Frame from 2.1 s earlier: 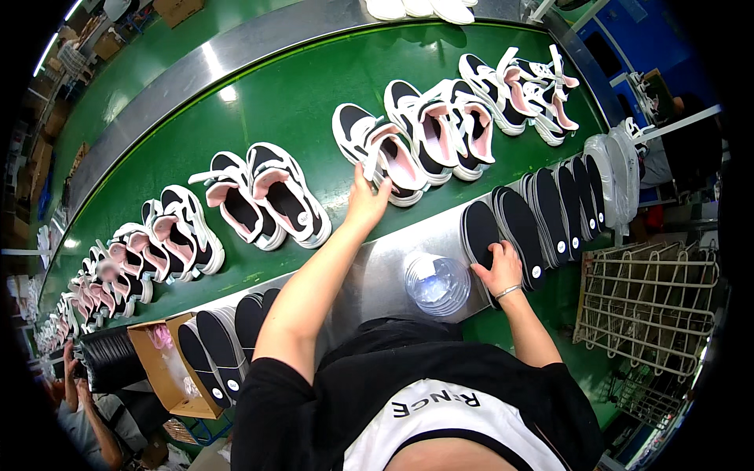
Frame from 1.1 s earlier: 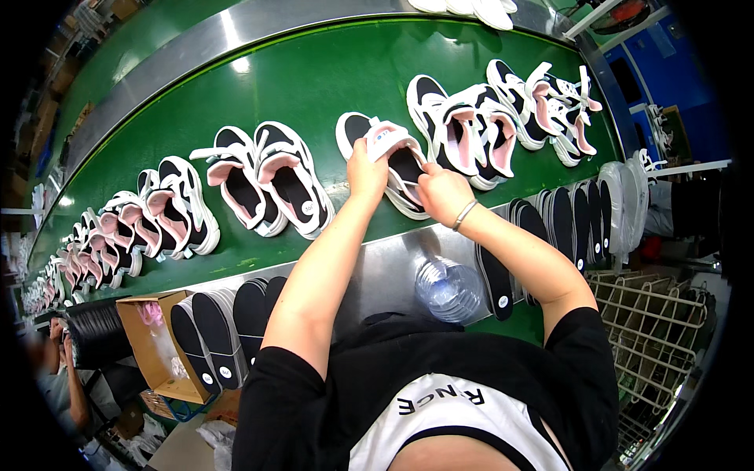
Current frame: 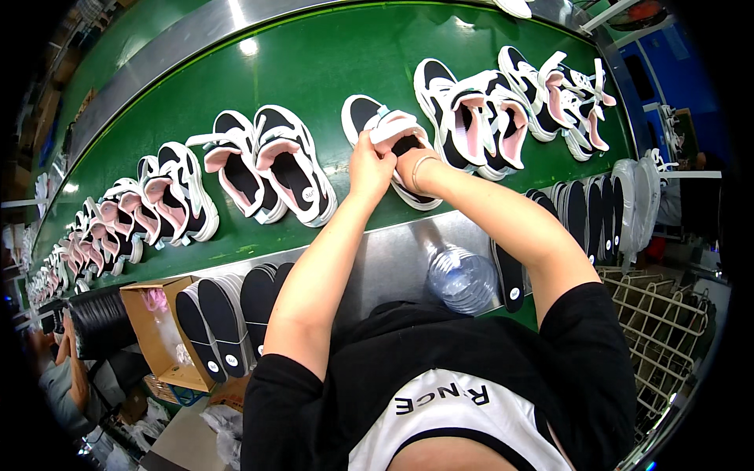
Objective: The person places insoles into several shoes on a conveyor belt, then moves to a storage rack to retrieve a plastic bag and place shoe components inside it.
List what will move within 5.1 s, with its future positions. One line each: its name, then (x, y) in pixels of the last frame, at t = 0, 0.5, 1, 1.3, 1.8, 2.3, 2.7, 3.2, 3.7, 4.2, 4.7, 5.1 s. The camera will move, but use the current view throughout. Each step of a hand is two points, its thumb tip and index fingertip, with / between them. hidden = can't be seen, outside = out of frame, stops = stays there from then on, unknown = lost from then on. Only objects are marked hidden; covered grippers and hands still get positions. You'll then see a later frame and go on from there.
black and white sneaker with pink lining: (389, 147) (386, 147) (390, 148) (394, 153) (396, 154) (348, 144) stops
black and white sneaker with pink lining: (452, 115) (452, 115) (452, 115) (452, 115) (452, 115) (452, 115) (437, 132) (435, 145) stops
black insole: (406, 148) (404, 148) (410, 159) (411, 173) (412, 170) (363, 158) stops
black insole: (545, 208) (545, 208) (545, 208) (545, 208) (545, 208) (545, 208) (581, 223) (553, 195) (492, 158) (455, 145) (449, 143) (463, 154)
small white paper scrap: hidden hidden hidden (385, 120) (386, 138) (482, 251) hidden hidden hidden hidden hidden hidden
left hand: (387, 152)/(377, 135) (387, 150)/(375, 131) (389, 147)/(382, 134) (382, 123)/(389, 134) (372, 118)/(383, 134) (452, 159)/(458, 133) (467, 182)/(461, 153) (436, 123)/(420, 122) (430, 122)/(417, 126) stops
right hand: (407, 177)/(404, 175) (407, 176)/(405, 171) (432, 201)/(429, 193) (403, 154)/(392, 134) (406, 145)/(404, 141) (503, 267)/(501, 258) (551, 253)/(566, 240) (509, 197)/(510, 202) (490, 196)/(491, 176) (448, 167)/(446, 165) (450, 169)/(447, 164) (476, 194)/(471, 189)

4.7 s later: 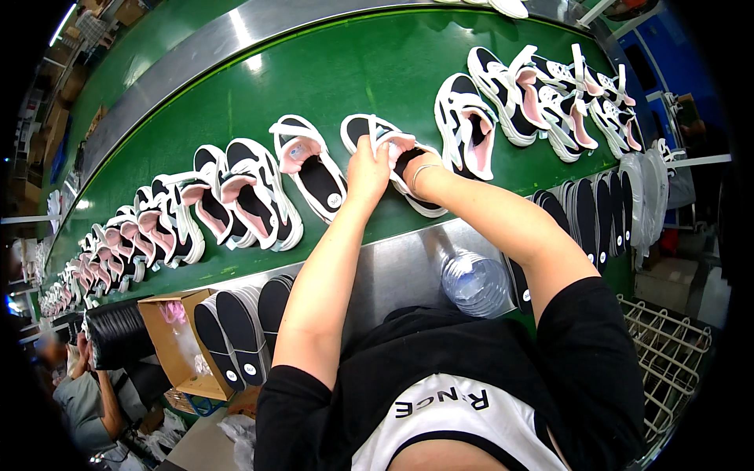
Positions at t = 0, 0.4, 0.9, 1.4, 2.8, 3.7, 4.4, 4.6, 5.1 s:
black and white sneaker with pink lining: (467, 127) (467, 127) (467, 127) (467, 127) (471, 123) (486, 213) (473, 260) stops
black and white sneaker with pink lining: (505, 95) (505, 95) (505, 95) (505, 95) (507, 101) (529, 180) (514, 228) (516, 239) (516, 239)
black insole: (406, 162) (416, 174) (412, 176) (406, 178) (398, 161) stops
clear ribbed plastic container: (476, 284) (476, 284) (476, 284) (476, 284) (476, 284) (284, 353) (305, 401) (315, 420) (315, 420)
left hand: (386, 145)/(376, 145) (385, 143)/(376, 146) (374, 157)/(363, 153) (389, 160)/(372, 143) outside (326, 350)/(319, 355) (316, 356)/(289, 341) (383, 258)/(364, 233) (314, 165)/(282, 159)
right hand: (417, 186)/(416, 181) (442, 211)/(440, 206) (435, 195)/(429, 188) (425, 219)/(418, 209) (496, 140)/(507, 138) (519, 226)/(528, 227) (517, 300)/(519, 297) (526, 340)/(527, 340) (522, 370)/(522, 370)

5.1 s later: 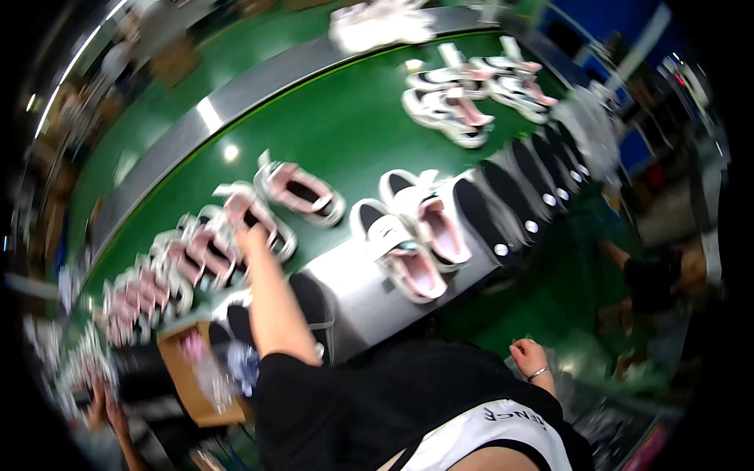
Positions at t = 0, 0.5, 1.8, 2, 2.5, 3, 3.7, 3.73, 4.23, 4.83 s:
blue checked towel: hidden hidden outside outside outside (623, 452) hidden hidden hidden hidden
left hand: (272, 219)/(248, 220) (519, 242)/(523, 207) (553, 270)/(553, 246) (551, 269)/(549, 247) (646, 380)/(645, 372) (648, 405)/(652, 401) unknown
right hand: (514, 351)/(517, 352) (521, 367)/(518, 374) (609, 452)/(614, 442) (582, 443)/(583, 433) (573, 457)/(567, 452) outside unknown

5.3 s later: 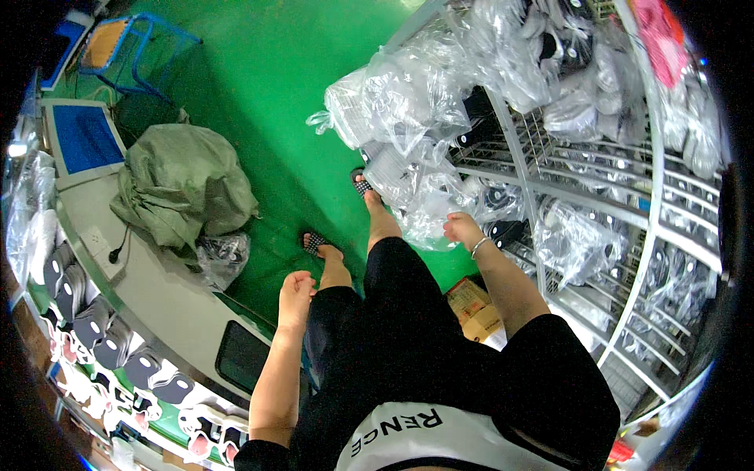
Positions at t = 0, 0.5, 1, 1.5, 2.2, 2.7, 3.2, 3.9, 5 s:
clear plastic bag: (415, 94) (415, 94) (397, 91) (396, 101) (396, 153) (319, 255) (226, 423) (201, 432) (252, 445)
stack of black and grey insoles: hidden hidden hidden hidden (422, 158) (349, 211) (218, 360) (193, 351) (135, 358)
stack of black and grey insoles: hidden hidden hidden (399, 112) (377, 171) (335, 267) (245, 398) (225, 419) (293, 431)
left hand: (307, 275)/(308, 271) (384, 166)/(381, 165) (392, 101)/(384, 94) (401, 99)/(392, 99) (368, 177)/(370, 172) (317, 272)/(319, 249) (230, 412)/(221, 383) (211, 440)/(197, 419) (288, 446)/(261, 411)
right hand: (442, 218)/(441, 217) (422, 112)/(418, 106) (422, 99)/(419, 90) (413, 103)/(414, 103) (442, 148)/(435, 139) (370, 213)/(348, 199) (264, 403)/(196, 379) (182, 414)/(176, 377) (138, 386)/(118, 378)

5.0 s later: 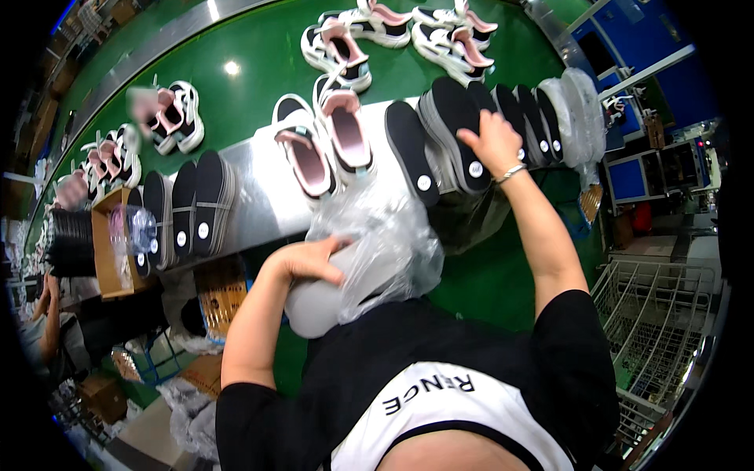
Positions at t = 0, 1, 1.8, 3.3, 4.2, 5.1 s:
clear plastic bag: (375, 245) (408, 244) (528, 275) (480, 288) (478, 299) (230, 461)
stack of black and grey insoles: (342, 286) (381, 288) (513, 253) (440, 143) (432, 202) hidden
left hand: (349, 287)/(356, 243) (382, 283)/(394, 246) (443, 273)/(485, 225) (424, 132)/(395, 136) (489, 331)/(497, 283) outside/(224, 467)
right hand: (464, 134)/(484, 122) (442, 227)/(437, 185) (562, 280)/(566, 261) (481, 322)/(476, 328) (514, 274)/(489, 269) (230, 451)/(230, 449)

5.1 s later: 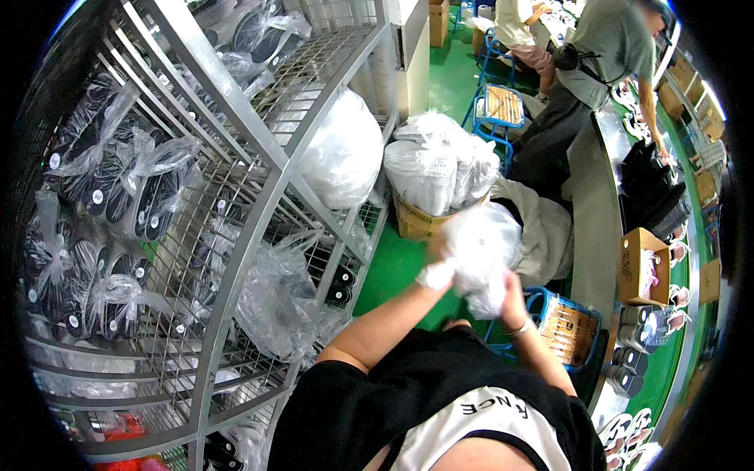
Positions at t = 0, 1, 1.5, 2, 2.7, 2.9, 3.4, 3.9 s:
clear plastic bag: (481, 253) (338, 162) hidden hidden hidden hidden hidden hidden
large stuffed white plastic bag: (336, 147) (336, 147) (323, 141) (334, 135) (338, 152) (340, 142) (332, 129) (337, 162)
left hand: (464, 236)/(473, 232) (315, 172)/(315, 174) (296, 154)/(291, 159) (295, 143)/(286, 144) (354, 141)/(346, 143) (344, 138)/(336, 137) (324, 119)/(307, 115) (356, 167)/(347, 160)
right hand: (500, 274)/(490, 264) (337, 140)/(334, 142) (350, 157)/(340, 152) (311, 152)/(307, 149) (321, 178)/(316, 176) (328, 170)/(318, 165) (337, 117)/(326, 105) (357, 110)/(353, 111)

